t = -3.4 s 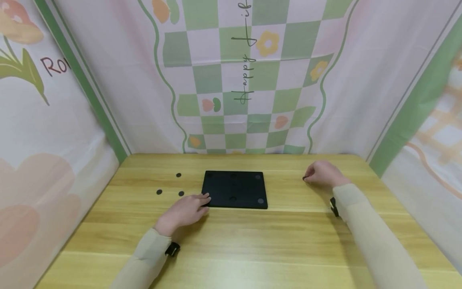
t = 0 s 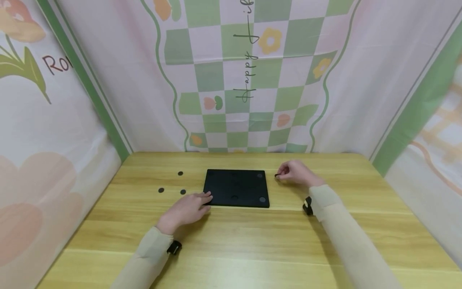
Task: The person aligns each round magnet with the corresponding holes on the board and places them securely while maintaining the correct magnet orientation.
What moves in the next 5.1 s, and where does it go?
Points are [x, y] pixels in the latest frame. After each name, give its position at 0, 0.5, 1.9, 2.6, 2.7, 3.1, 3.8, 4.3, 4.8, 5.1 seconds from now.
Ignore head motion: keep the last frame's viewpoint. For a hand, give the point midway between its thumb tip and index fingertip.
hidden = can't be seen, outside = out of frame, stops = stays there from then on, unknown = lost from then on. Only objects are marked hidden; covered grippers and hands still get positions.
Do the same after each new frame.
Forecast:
small dark round magnet: [276, 175] [271, 175] [258, 174] [251, 174] [250, 174] [246, 173] [240, 174] [237, 174] stops
right hand: [288, 177] [281, 176] [267, 175] [260, 173] [259, 173] [256, 174] [250, 173] [247, 174] stops

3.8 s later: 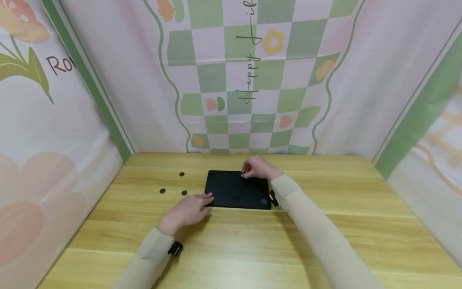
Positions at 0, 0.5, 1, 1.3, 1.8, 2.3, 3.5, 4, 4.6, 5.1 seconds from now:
right hand: [252, 175] [248, 175] [247, 175] [247, 175] [246, 175] [246, 175] [252, 174] [256, 177] [263, 184] [265, 192]

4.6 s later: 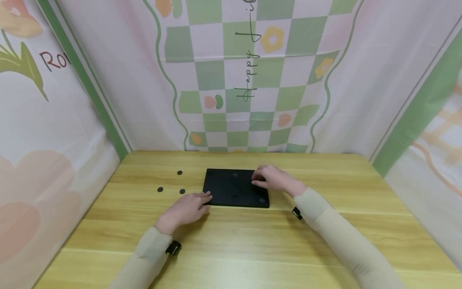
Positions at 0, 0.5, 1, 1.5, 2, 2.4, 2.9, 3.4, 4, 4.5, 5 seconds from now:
right hand: [262, 183] [264, 191] [264, 198] stops

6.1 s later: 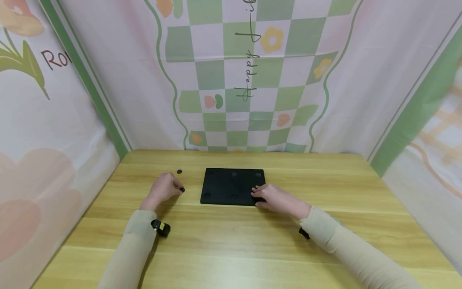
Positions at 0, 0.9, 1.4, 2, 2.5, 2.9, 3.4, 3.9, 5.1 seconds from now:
small dark round magnet: [182, 189] [183, 190] [183, 190] [186, 189] [190, 189] [194, 189] [198, 189] [202, 190] [214, 190]
left hand: [193, 190] [193, 191] [193, 192] [196, 192] [200, 191] [204, 191] [208, 191] [213, 192] [225, 192]

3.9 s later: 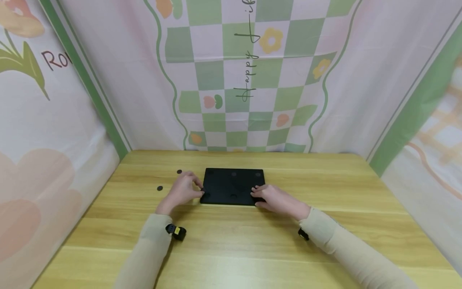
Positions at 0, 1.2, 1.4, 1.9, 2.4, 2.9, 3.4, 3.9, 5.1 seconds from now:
small dark round magnet: [202, 189] [214, 190] [215, 190] [219, 191] [223, 192] [226, 192] [229, 192] [231, 193] [234, 194]
left hand: [212, 192] [225, 192] [226, 192] [230, 193] [234, 193] [236, 194] [238, 194] [240, 195] [243, 196]

